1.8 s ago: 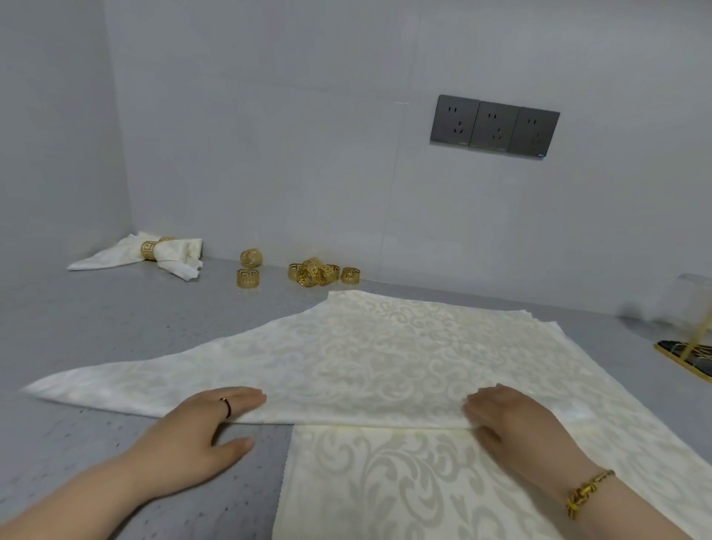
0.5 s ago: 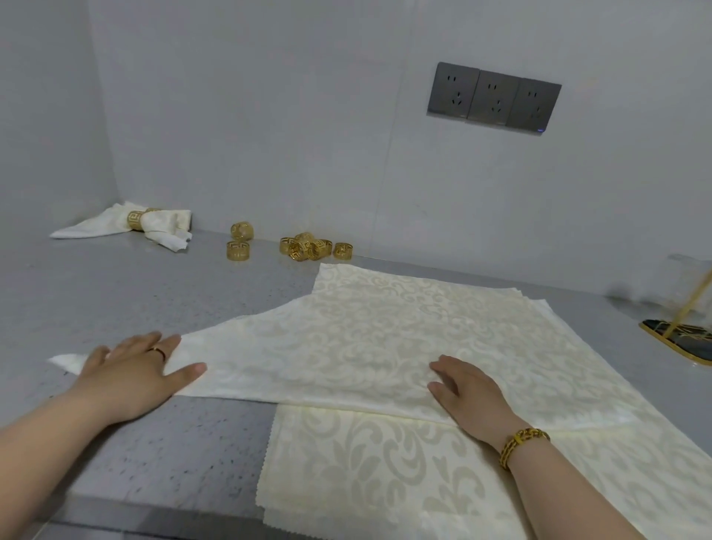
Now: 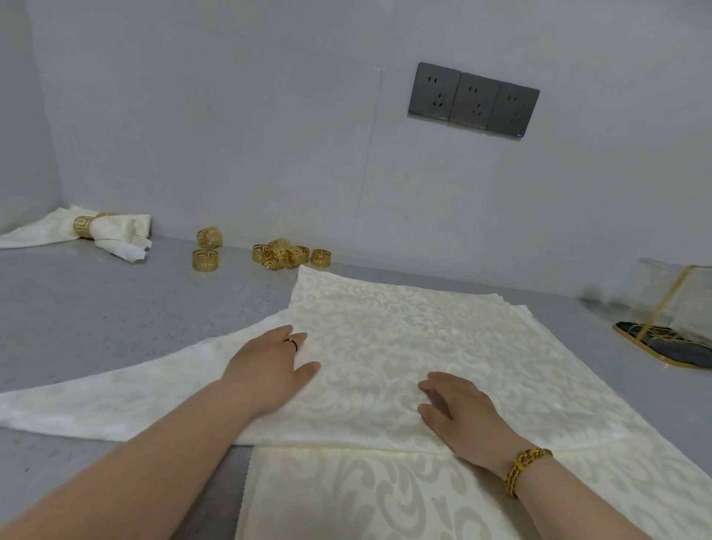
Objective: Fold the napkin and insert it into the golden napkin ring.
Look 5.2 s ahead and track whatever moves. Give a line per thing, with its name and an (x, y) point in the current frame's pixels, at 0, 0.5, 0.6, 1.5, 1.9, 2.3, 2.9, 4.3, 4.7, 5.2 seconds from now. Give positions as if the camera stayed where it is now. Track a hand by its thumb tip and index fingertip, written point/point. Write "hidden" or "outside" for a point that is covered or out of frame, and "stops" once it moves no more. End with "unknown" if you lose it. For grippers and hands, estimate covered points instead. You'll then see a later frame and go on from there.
cream patterned cloth napkin: (356, 384) (336, 382) (334, 381) (331, 382) (333, 380) (334, 378) (334, 388) (342, 390) stops
left hand: (320, 353)/(306, 319) (324, 353)/(310, 324) (320, 354)/(313, 320) (317, 359)/(305, 324) (318, 359)/(307, 323) (318, 360)/(307, 324) (324, 349)/(311, 328) (329, 299)/(339, 310) (329, 314)/(341, 321) (334, 327)/(335, 309)
right hand: (415, 397)/(409, 372) (354, 309)/(360, 300) (343, 300)/(348, 293) (344, 300)/(342, 288) (341, 297)/(345, 297) (340, 298)/(343, 285) (343, 310)/(341, 316) (367, 313)/(351, 314) (358, 327)/(356, 334) (352, 329)/(349, 317)

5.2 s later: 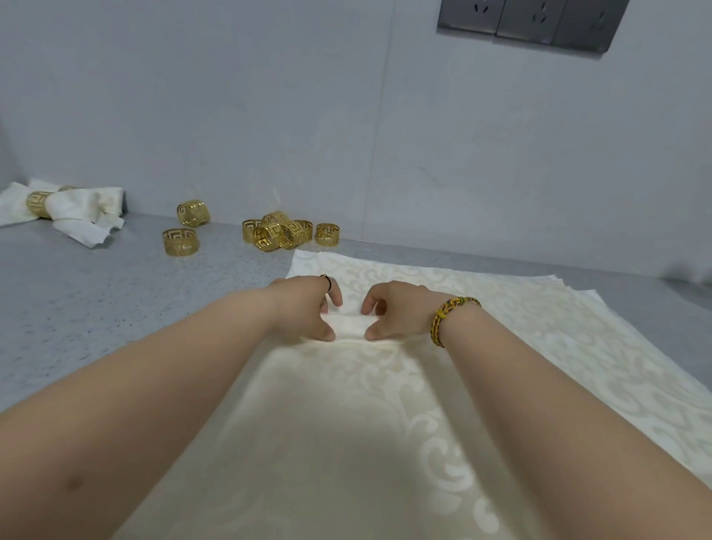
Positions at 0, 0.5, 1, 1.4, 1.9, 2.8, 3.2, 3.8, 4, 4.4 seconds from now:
cream patterned cloth napkin: (347, 423) (349, 437) (347, 440) (345, 441) (348, 453) (342, 448) (338, 472) (332, 478) (336, 472) (335, 491)
left hand: (338, 330)/(340, 303) (336, 315)/(340, 324) (334, 348)/(324, 356) (331, 355)/(330, 334) (282, 423)/(304, 409) (318, 393)/(303, 372) (304, 416)/(297, 408) (298, 458)/(296, 423) (296, 454)/(292, 408) (304, 440)/(273, 446)
right hand: (362, 332)/(360, 313) (376, 331)/(375, 335) (375, 357)/(377, 363) (368, 361)/(363, 342) (382, 369)/(363, 366) (364, 404)/(369, 377) (377, 405)/(372, 408) (371, 460)/(370, 422) (372, 463)/(370, 425) (384, 449)/(389, 450)

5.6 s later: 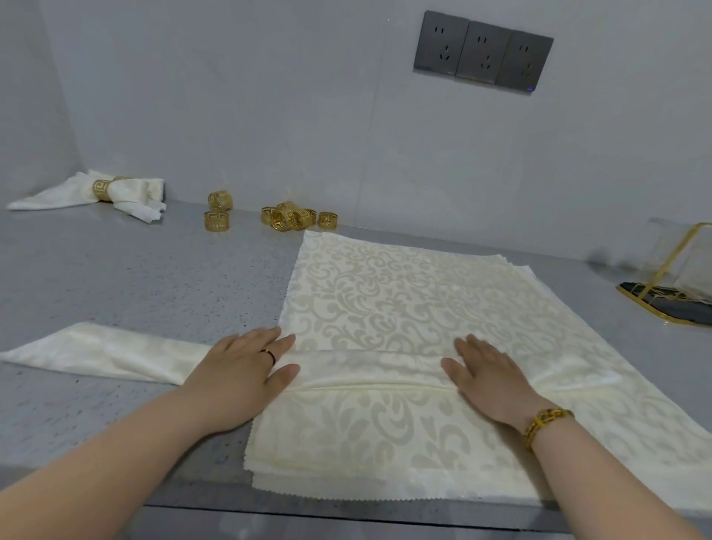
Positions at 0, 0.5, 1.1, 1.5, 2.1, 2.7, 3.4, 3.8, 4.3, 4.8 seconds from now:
cream patterned cloth napkin: (345, 370) (324, 369) (286, 368) (290, 366) (382, 360) (391, 378) (440, 377) (445, 384) (459, 388) (458, 386)
left hand: (299, 355)/(298, 316) (302, 359)/(297, 319) (225, 366)/(200, 361) (210, 330)/(198, 322) (405, 333)/(391, 331) (376, 299)/(390, 329) (407, 382)/(413, 370) (412, 362)/(399, 406) (402, 382)/(405, 385) (397, 388)/(406, 399)
right hand: (440, 357)/(448, 333) (299, 359)/(291, 346) (300, 361)/(279, 340) (301, 361)/(295, 348) (390, 369)/(380, 359) (369, 414)/(389, 316) (492, 385)/(504, 371) (465, 357)/(447, 326) (573, 350)/(608, 342) (536, 320)/(525, 337)

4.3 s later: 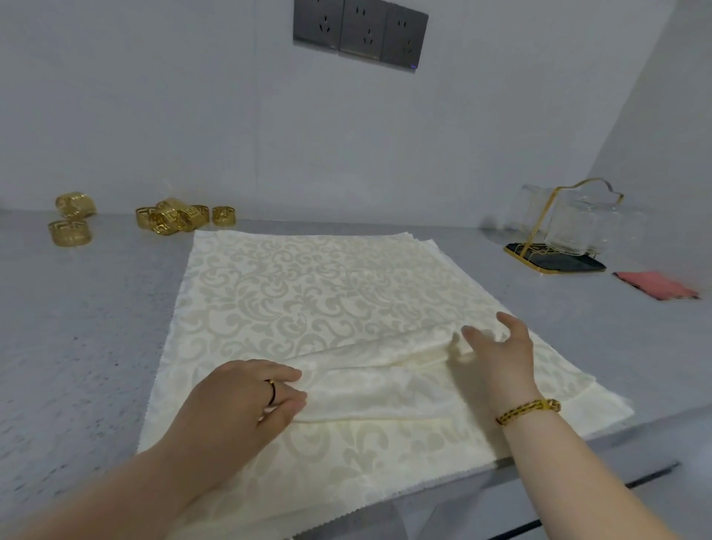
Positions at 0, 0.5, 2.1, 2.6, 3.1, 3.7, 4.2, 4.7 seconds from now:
cream patterned cloth napkin: (373, 381) (372, 379) (240, 407) (265, 411) (264, 402) (257, 397) (272, 389) (274, 372)
left hand: (306, 399)/(318, 392) (304, 404)/(319, 408) (194, 405)/(214, 356) (263, 404)/(276, 363) (223, 413)/(234, 412) (219, 424)/(225, 439) (277, 408)/(245, 399) (266, 363)/(270, 352)
right hand: (470, 320)/(497, 306) (437, 297)/(431, 314) (304, 389)/(266, 366) (292, 396)/(258, 373) (299, 383)/(279, 367) (296, 395)/(294, 392) (290, 394)/(294, 392) (283, 364)/(265, 362)

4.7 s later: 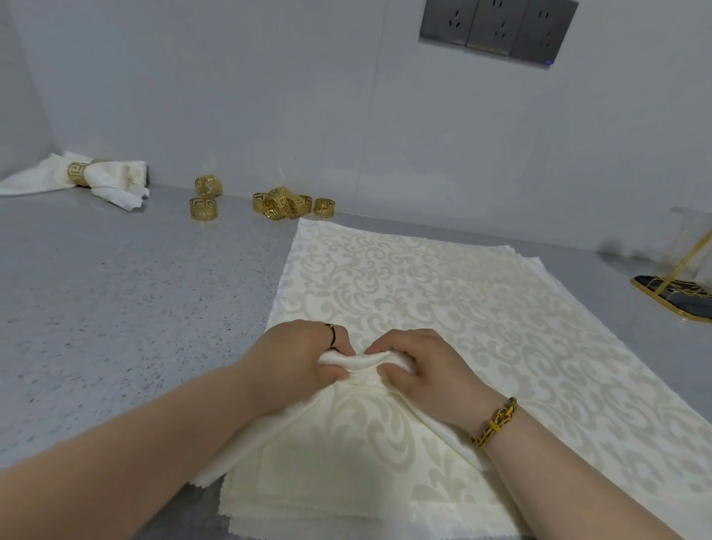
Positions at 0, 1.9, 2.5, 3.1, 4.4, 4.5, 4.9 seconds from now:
cream patterned cloth napkin: (365, 370) (282, 280) (287, 281) (296, 278) (318, 296) (322, 300) (320, 302)
golden napkin ring: (294, 206) (292, 207) (378, 263) (415, 278) (384, 282) (379, 286) (385, 300)
left hand: (358, 359)/(363, 348) (264, 268)/(267, 262) (266, 266)/(265, 259) (273, 278)/(275, 277) (300, 289)/(300, 283) (302, 288)/(301, 280) (303, 285)/(302, 276)
right hand: (376, 364)/(357, 357) (296, 204)/(293, 204) (395, 274)/(390, 272) (419, 297)/(419, 300) (385, 301)/(392, 291) (379, 303)/(383, 298) (398, 314)/(390, 321)

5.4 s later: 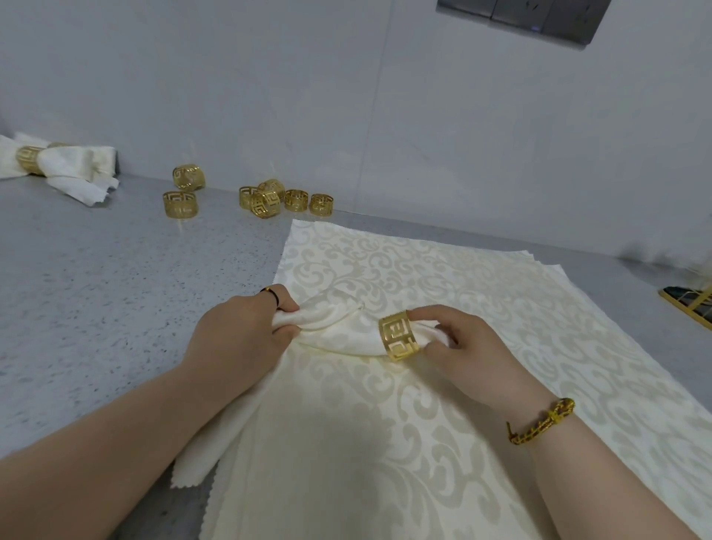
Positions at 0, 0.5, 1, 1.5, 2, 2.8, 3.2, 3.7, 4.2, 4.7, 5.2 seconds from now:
cream patterned cloth napkin: (320, 325) (326, 335) (340, 346) (343, 349) (343, 356) (355, 357) (355, 352) (349, 351) (353, 369) (343, 385) (348, 368)
golden napkin ring: (397, 336) (406, 349) (414, 353) (404, 351) (414, 369) (415, 348) (394, 334) (400, 346) (388, 348) (373, 350) (354, 345)
left hand: (297, 306)/(295, 295) (307, 312)/(305, 297) (321, 327)/(320, 333) (329, 334)/(326, 333) (327, 346)/(329, 348) (339, 358)/(338, 358) (343, 361)/(345, 361) (353, 357)/(386, 311) (355, 364)/(388, 375) (405, 369)/(384, 324) (381, 355)/(358, 330)
right hand: (419, 339)/(398, 324) (415, 345)/(422, 353) (418, 350)/(435, 355) (419, 337)/(422, 334) (415, 353)/(415, 341) (394, 362)/(404, 326) (388, 342)/(395, 314) (399, 338)/(419, 338) (394, 340)/(388, 352) (380, 344)/(382, 353) (381, 339)/(391, 347)

